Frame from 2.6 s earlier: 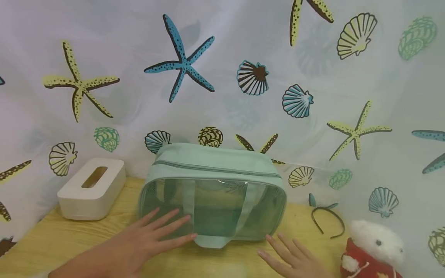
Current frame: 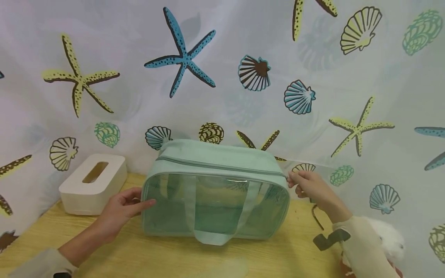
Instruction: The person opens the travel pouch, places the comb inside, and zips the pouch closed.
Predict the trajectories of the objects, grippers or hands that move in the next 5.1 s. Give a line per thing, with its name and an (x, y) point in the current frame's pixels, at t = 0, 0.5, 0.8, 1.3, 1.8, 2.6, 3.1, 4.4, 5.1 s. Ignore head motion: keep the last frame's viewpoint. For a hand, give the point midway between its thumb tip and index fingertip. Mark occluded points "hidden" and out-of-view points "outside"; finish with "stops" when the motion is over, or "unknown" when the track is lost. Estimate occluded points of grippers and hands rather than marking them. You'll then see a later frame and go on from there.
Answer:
right hand: (270, 175) (268, 170) (263, 167) (256, 164) (250, 160) (239, 158) (230, 159) (201, 155) (182, 153)

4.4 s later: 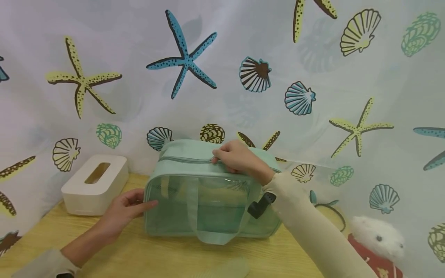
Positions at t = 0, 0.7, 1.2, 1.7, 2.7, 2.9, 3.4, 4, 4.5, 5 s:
left hand: (152, 191) (152, 191) (152, 191) (152, 191) (150, 187) (147, 169) (184, 165) (185, 169) (190, 165) (190, 162)
right hand: (202, 156) (184, 154) (173, 153) (164, 151) (173, 160) (179, 164) (185, 165) (195, 168) (202, 169) (216, 171)

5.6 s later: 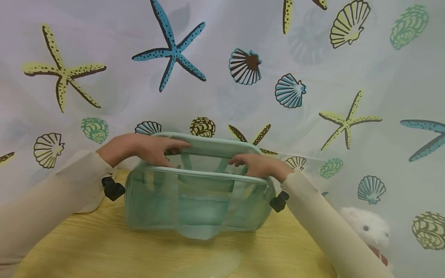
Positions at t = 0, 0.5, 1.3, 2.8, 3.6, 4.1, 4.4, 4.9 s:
right hand: (220, 169) (228, 169) (238, 164) (212, 249) (211, 253) (216, 255) (218, 249) (219, 242)

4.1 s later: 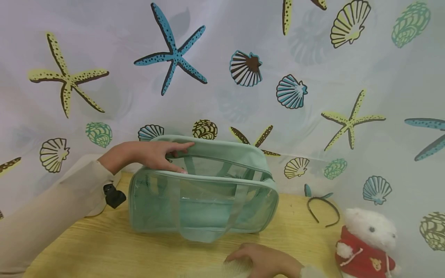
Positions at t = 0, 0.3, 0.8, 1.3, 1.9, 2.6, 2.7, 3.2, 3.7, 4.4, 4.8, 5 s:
pale translucent comb: (216, 271) (218, 268) (217, 260) (215, 261) (207, 268) (213, 199) (216, 184) (221, 153) (203, 157) (192, 169) (188, 174) (185, 178)
right hand: (220, 258) (222, 252) (223, 245) (221, 247) (219, 253) (224, 186) (227, 174) (224, 145) (207, 145) (189, 157) (183, 161) (180, 163)

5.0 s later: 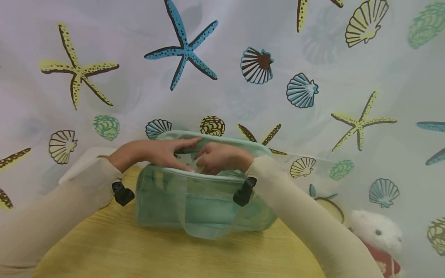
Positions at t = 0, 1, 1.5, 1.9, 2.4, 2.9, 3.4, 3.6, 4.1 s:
pale translucent comb: (193, 174) (191, 184) (199, 195) (206, 200) (211, 206) (212, 210) stops
right hand: (188, 159) (193, 170) (205, 183) (210, 186) (224, 177) (212, 173) (191, 163) (180, 159) (169, 158)

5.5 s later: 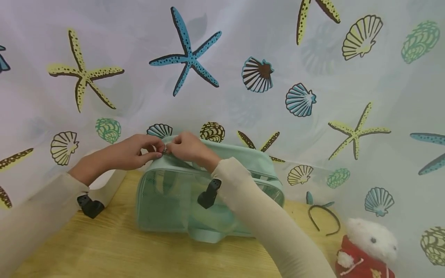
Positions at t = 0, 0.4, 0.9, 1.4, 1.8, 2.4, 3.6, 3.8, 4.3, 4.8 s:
right hand: (166, 150) (165, 153) (166, 153) (168, 154) (176, 156) (182, 157) (195, 161) (197, 161) (203, 161) (206, 163)

